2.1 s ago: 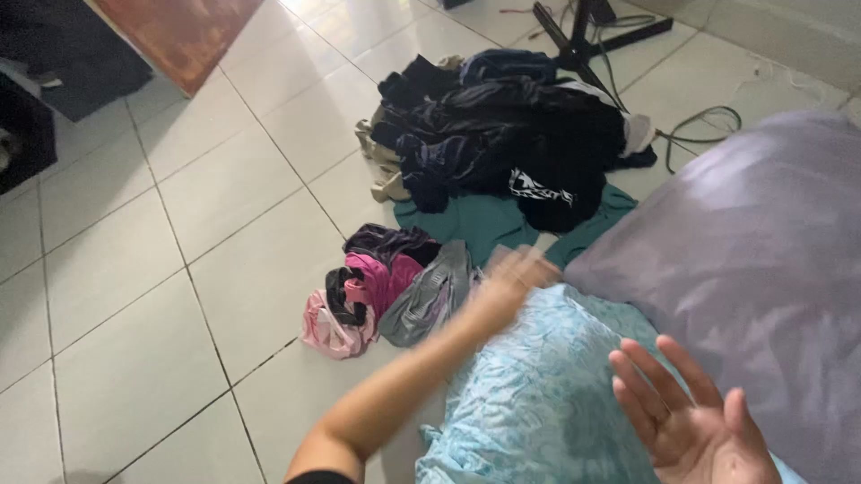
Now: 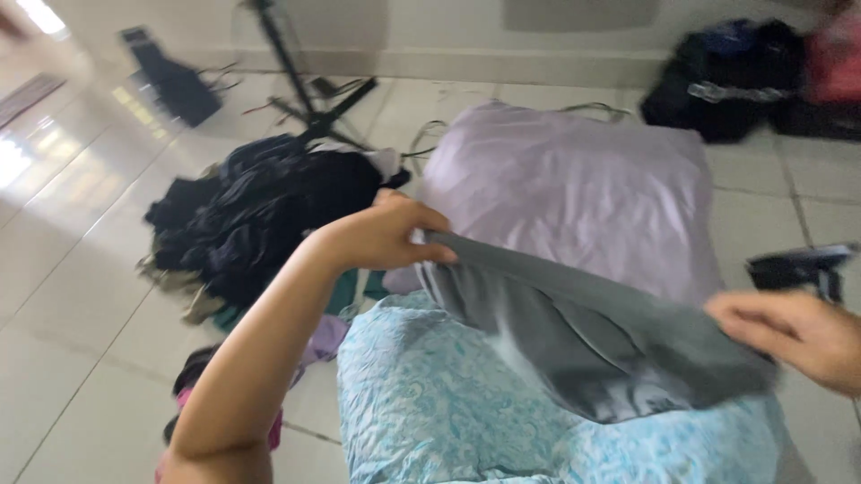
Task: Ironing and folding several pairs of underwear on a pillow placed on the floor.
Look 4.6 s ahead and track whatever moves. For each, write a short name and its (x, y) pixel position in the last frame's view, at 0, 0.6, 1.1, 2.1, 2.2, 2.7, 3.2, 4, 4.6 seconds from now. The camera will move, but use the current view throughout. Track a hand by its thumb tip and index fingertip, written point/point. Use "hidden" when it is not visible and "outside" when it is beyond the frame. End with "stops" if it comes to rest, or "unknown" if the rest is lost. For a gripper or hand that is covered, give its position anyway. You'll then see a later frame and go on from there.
gray underwear: (592, 329) (544, 292) (493, 323) (556, 348) (547, 354) (543, 333) (540, 333) (547, 237) (559, 231)
left hand: (449, 265)/(447, 241) (435, 242)/(436, 222) (427, 280)/(434, 265) (427, 329)/(441, 313) (424, 313)/(441, 296) (412, 253)/(443, 238) (409, 249)/(442, 234) (463, 253)/(467, 240) (486, 193)/(480, 202)
right hand: (778, 381)/(760, 397) (655, 382)/(600, 304) (663, 309)/(648, 298) (658, 424)/(654, 355) (655, 417)/(660, 332) (690, 343)/(655, 328) (680, 306)/(657, 296) (642, 296)/(629, 275) (637, 241)/(642, 252)

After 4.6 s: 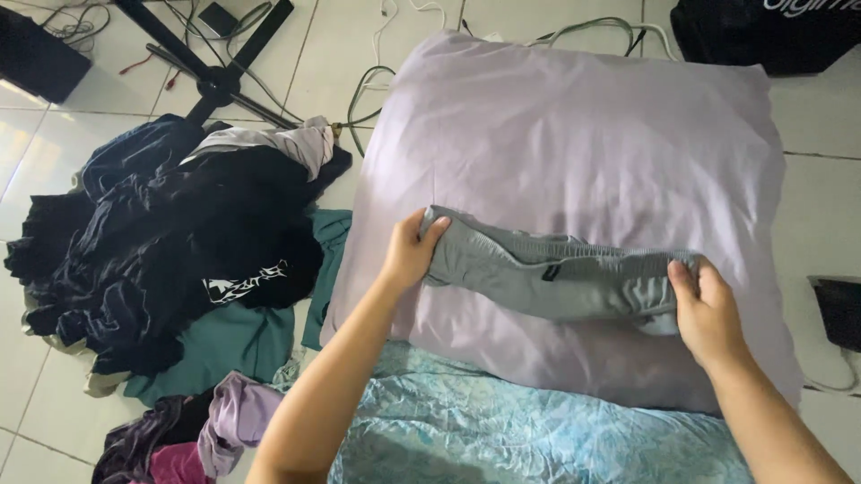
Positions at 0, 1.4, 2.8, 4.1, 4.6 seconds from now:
gray underwear: (558, 278) (544, 413) outside outside outside
left hand: (444, 219)/(439, 228) (513, 373)/(523, 352) outside outside outside
right hand: (672, 270)/(679, 279) (544, 435)/(517, 354) outside outside outside

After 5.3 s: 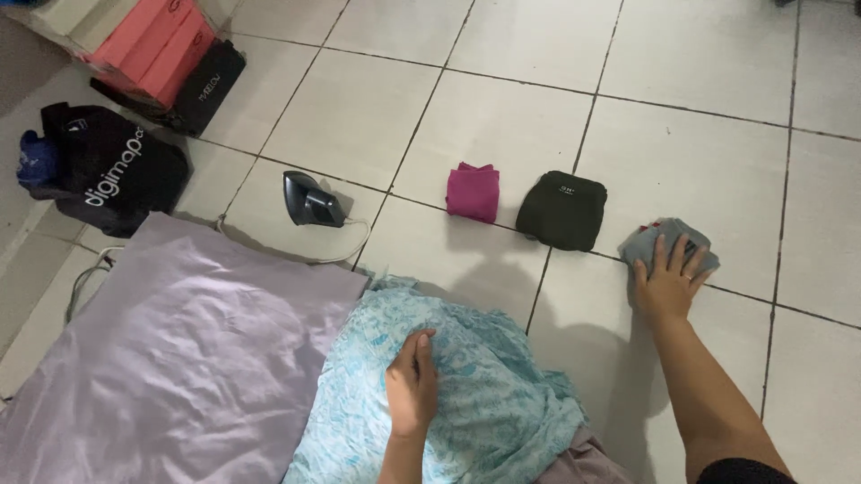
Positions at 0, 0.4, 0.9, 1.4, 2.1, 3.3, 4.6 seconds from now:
left hand: (422, 339)/(433, 333) (426, 335)/(435, 330) (428, 338)/(432, 331) outside/(331, 483) outside outside outside
right hand: (634, 263)/(662, 237) (607, 274)/(627, 243) (710, 388)/(718, 355) (316, 421)/(284, 423) outside outside (243, 467)/(218, 448)

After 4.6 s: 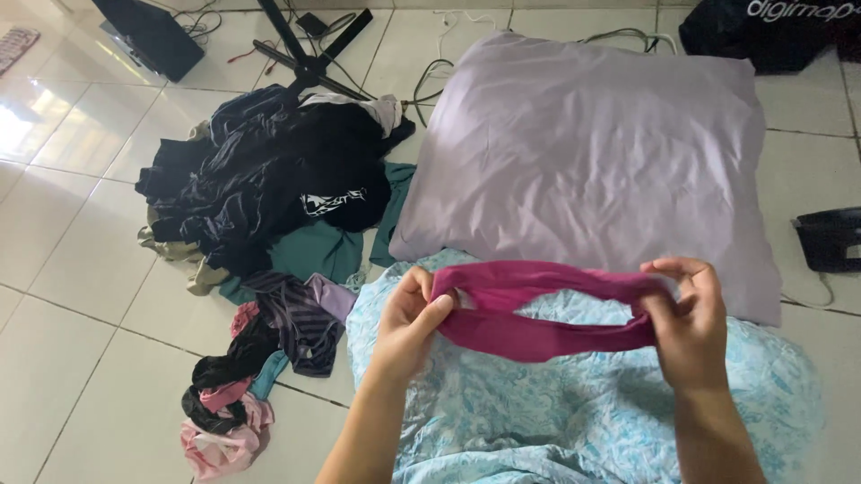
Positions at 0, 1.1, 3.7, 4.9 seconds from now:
magenta satin underwear: (545, 316) (636, 346) (580, 197) (584, 123)
left hand: (444, 299)/(430, 295) (534, 302)/(538, 289) (467, 120)/(471, 112) (469, 64)/(479, 56)
right hand: (647, 286)/(660, 257) (744, 289)/(744, 321) (730, 235)/(725, 233) (698, 194)/(700, 188)

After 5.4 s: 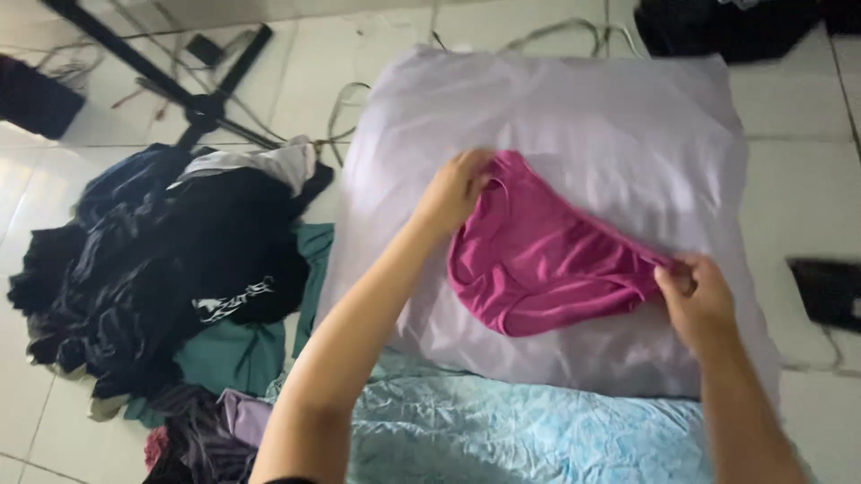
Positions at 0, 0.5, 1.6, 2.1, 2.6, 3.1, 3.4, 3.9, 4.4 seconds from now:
black clothes iron: (829, 292) (829, 292) (829, 292) (829, 292) (829, 292) (829, 292) (829, 292) (852, 198) (534, 258)
left hand: (480, 175)/(482, 154) (493, 340)/(496, 316) (489, 340)/(503, 321) (506, 322)/(512, 291) (545, 273)/(556, 246) (550, 339)/(565, 287) (480, 355)/(492, 325) (385, 300)/(397, 289) (407, 305)/(410, 285)
right hand: (663, 267)/(676, 257) (653, 278)/(671, 251) (662, 278)/(646, 266) (642, 301)/(652, 265) (592, 267)/(574, 233) (591, 340)/(629, 248) (806, 314)/(856, 333) outside (503, 276)/(528, 246)

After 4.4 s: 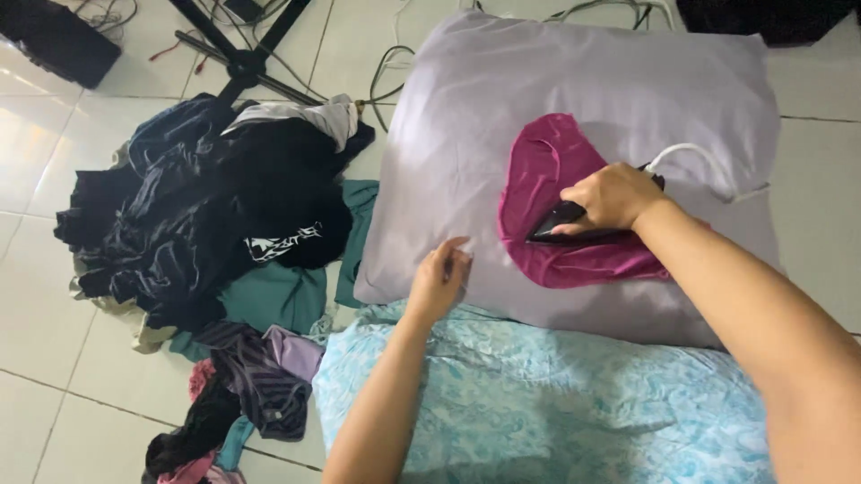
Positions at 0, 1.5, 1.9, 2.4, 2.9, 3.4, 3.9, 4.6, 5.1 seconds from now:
black clothes iron: (592, 215) (579, 243) (581, 250) (587, 252) (590, 249) (593, 222) (595, 217) (556, 205) (534, 191)
left hand: (461, 257)/(465, 238) (490, 237)/(491, 232) (486, 234)/(482, 229) (488, 235)/(487, 229) (490, 231)/(489, 225) (510, 237)/(504, 229) (505, 238)/(497, 225) (455, 246)/(449, 246) (455, 240)/(449, 244)
right hand: (555, 234)/(580, 208) (544, 267)/(574, 241) (546, 278)/(572, 251) (556, 281)/(581, 254) (571, 289)/(584, 258) (563, 253)/(589, 224) (562, 250)/(588, 219) (521, 229)/(548, 205) (499, 208)/(527, 185)

